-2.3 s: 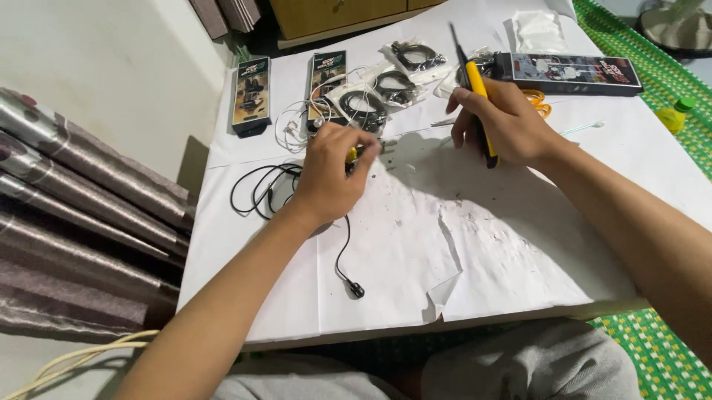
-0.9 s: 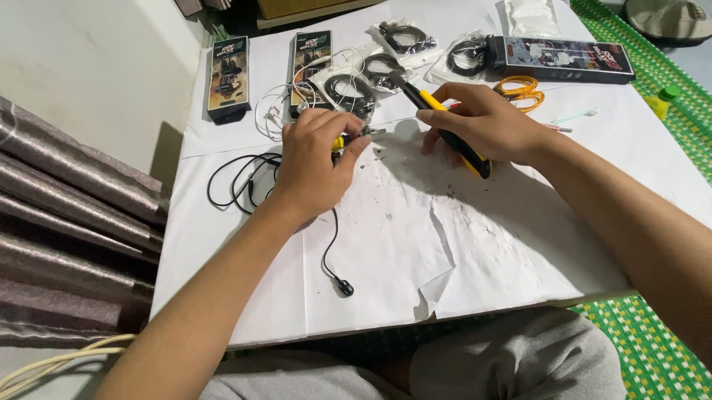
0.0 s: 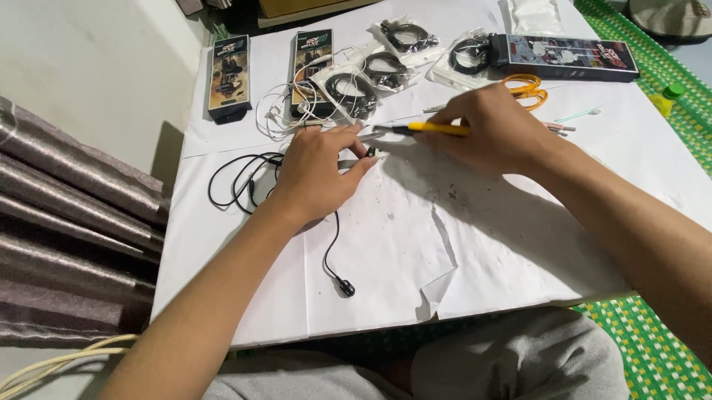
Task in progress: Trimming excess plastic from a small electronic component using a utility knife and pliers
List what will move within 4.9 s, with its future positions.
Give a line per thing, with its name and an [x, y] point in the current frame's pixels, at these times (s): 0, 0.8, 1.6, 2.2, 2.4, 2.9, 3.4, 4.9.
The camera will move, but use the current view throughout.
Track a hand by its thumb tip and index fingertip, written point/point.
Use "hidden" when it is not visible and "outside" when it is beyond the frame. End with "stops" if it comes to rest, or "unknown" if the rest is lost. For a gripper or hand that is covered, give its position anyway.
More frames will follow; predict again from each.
yellow and black utility knife: [436, 129] [431, 121] [429, 123] [432, 120] [431, 120] [442, 106] [428, 123] [430, 124]
small round earbud component: [370, 152] [360, 123] [360, 127] [361, 124] [362, 124] [373, 132] hidden hidden
left hand: [369, 163]/[359, 166] [355, 127]/[361, 141] [356, 126]/[361, 149] [356, 125]/[361, 149] [356, 126]/[361, 151] [367, 131]/[376, 156] [395, 177]/[386, 193] [422, 193]/[426, 187]
right hand: [434, 140]/[430, 126] [423, 127]/[437, 131] [423, 132]/[432, 129] [427, 129]/[433, 124] [426, 128]/[434, 125] [436, 110]/[446, 109] [424, 125]/[433, 129] [426, 126]/[437, 131]

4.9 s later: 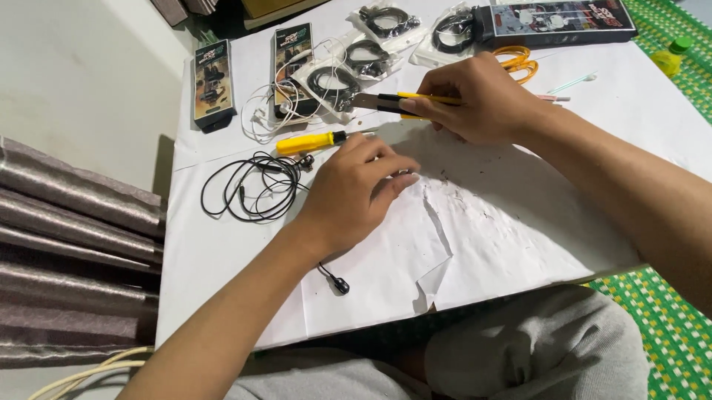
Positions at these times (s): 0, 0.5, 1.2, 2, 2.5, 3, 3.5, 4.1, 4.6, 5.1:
yellow and black utility knife: [414, 104] [413, 105] [407, 83] [436, 105] [435, 91] [423, 82] [442, 75] [441, 87] [448, 91] [442, 84]
left hand: [409, 178]/[414, 171] [401, 177]/[392, 176] [408, 172]/[364, 197] [405, 192]/[378, 167] [394, 188]/[397, 176] [347, 136]/[349, 149] [348, 169]/[331, 168] [342, 162]/[341, 148] [341, 158]/[334, 143] [348, 173]/[356, 151]
right hand: [409, 108]/[423, 112] [409, 106]/[425, 113] [403, 89]/[418, 85] [428, 118]/[449, 105] [431, 108]/[450, 98] [428, 98]/[450, 97] [438, 89]/[458, 95] [433, 91]/[454, 104] [434, 92]/[451, 100] [431, 87]/[452, 99]

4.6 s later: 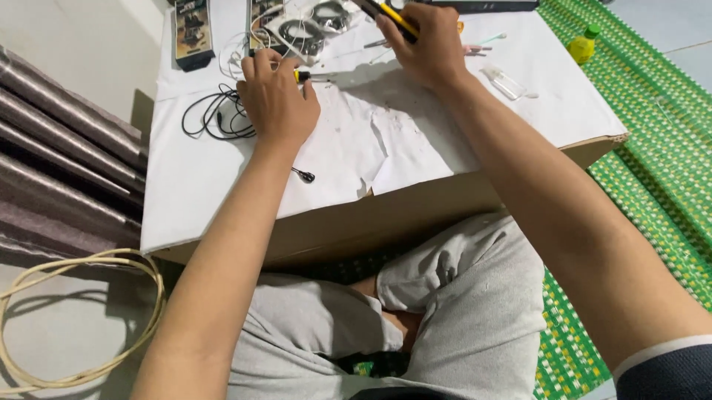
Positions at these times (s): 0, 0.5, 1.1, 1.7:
left hand: [304, 80]/[299, 66] [309, 88]/[316, 66] [324, 88]/[325, 76] [330, 81]/[324, 69]

